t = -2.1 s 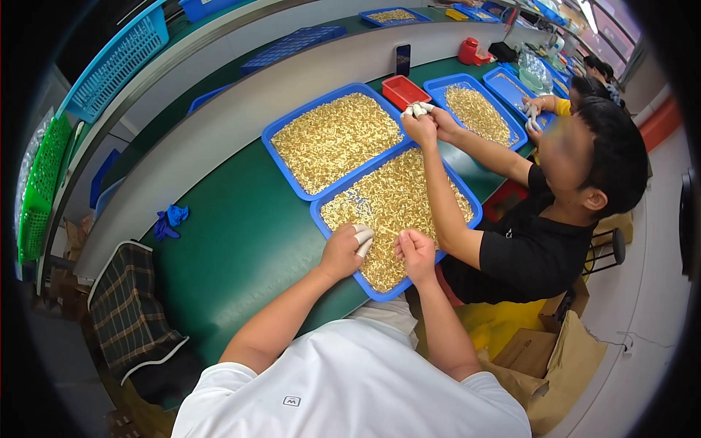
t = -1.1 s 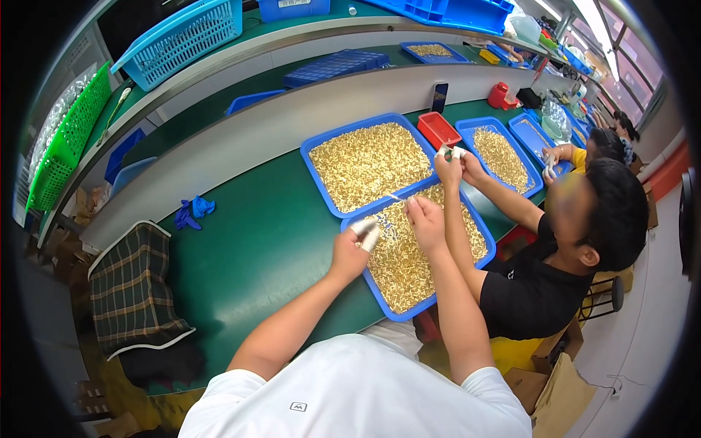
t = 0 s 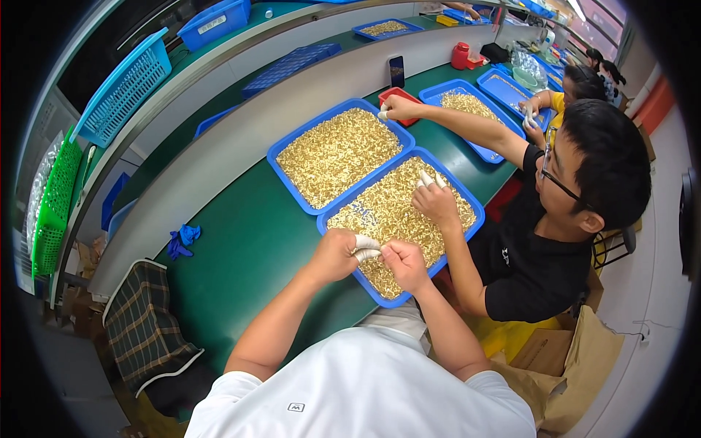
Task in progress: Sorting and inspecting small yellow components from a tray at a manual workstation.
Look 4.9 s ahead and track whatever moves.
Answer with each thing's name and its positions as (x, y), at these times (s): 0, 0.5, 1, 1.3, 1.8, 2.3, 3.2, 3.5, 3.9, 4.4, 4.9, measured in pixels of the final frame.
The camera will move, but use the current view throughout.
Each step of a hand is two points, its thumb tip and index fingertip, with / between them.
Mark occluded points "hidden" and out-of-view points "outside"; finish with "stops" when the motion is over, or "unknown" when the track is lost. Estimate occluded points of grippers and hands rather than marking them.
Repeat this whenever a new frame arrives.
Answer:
thin metal rod: (379, 251) (406, 253) (399, 251) stops
left hand: (374, 248)/(375, 241) (349, 187)/(342, 171) (386, 265)/(386, 256) (381, 247)/(377, 241) (381, 247)/(382, 239) (385, 247)/(388, 241) stops
right hand: (385, 246)/(382, 257) (412, 252)/(407, 265) (406, 247)/(401, 257) stops

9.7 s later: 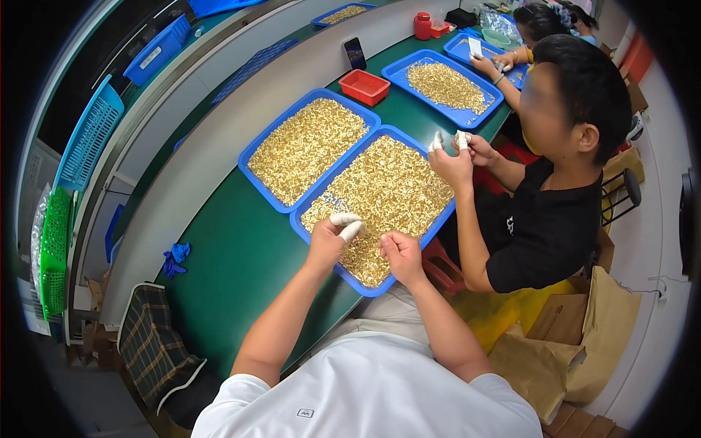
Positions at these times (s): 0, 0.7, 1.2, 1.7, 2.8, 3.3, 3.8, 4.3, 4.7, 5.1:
thin metal rod: (377, 234) (321, 149) (329, 162) (379, 239) (368, 240) (366, 239) (367, 240) (374, 240) (369, 238) (366, 240)
left hand: (358, 223)/(360, 219) (366, 233)/(366, 226) (367, 234)/(365, 224) (374, 249)/(372, 241) (348, 229)/(353, 222) (352, 229)/(354, 224) (355, 230)/(355, 228) (362, 243)/(361, 228) (355, 238)/(356, 229) (352, 238)/(356, 231)
right hand: (384, 236)/(380, 245) (328, 145)/(336, 155) (337, 154)/(339, 168) (387, 234)/(383, 246) (378, 240)/(375, 250) (375, 242)/(374, 250) (375, 240)/(375, 249) (382, 239)/(378, 248) (379, 241)/(377, 250) (377, 243)/(374, 251)

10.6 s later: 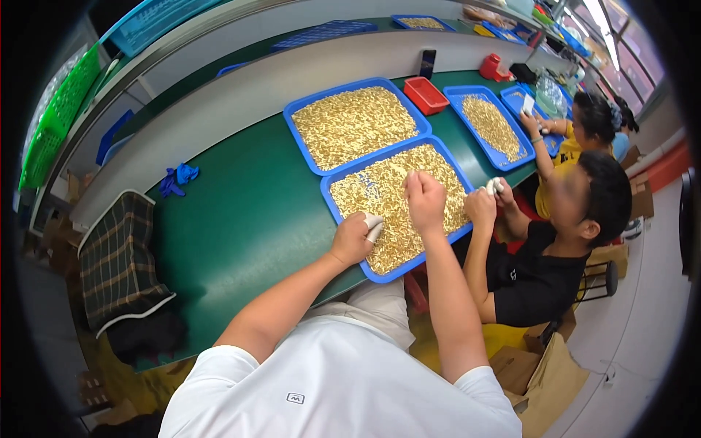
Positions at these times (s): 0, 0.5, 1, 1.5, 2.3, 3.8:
thin metal rod: (406, 171) (395, 114) (408, 229) (398, 229) (382, 230) (380, 232)
left hand: (381, 225)/(382, 220) (384, 226)/(385, 220) (393, 248)/(401, 235) (378, 220)/(378, 212) (366, 221)/(375, 218) (368, 226)/(369, 220)
right hand: (409, 172)/(405, 186) (401, 115)/(402, 128) (421, 221)/(411, 231) (408, 228)/(399, 237) (394, 233)/(393, 242) (392, 235)/(391, 242)

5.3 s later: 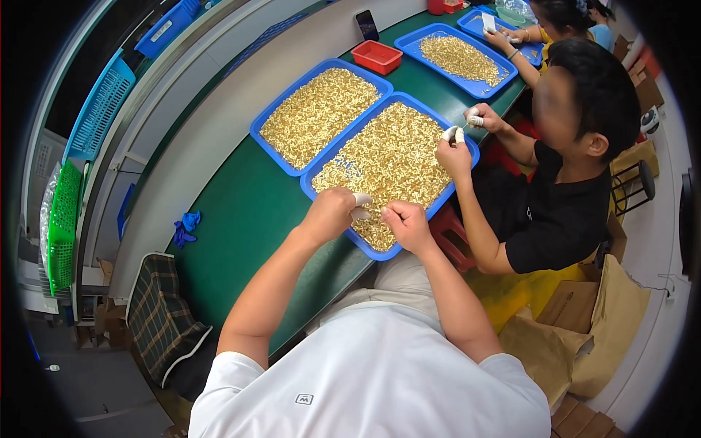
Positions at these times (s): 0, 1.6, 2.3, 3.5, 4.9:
thin metal rod: (377, 209) (384, 202) (383, 204) (336, 105) (384, 200)
left hand: (366, 214)/(365, 199) (369, 201)/(367, 193) (372, 205)/(372, 198) (376, 199)/(377, 191) (360, 186)/(364, 187)
right hand: (384, 209)/(385, 217) (396, 201)/(392, 213) (393, 205)/(391, 216) (344, 101)/(354, 108) (394, 199)/(390, 211)

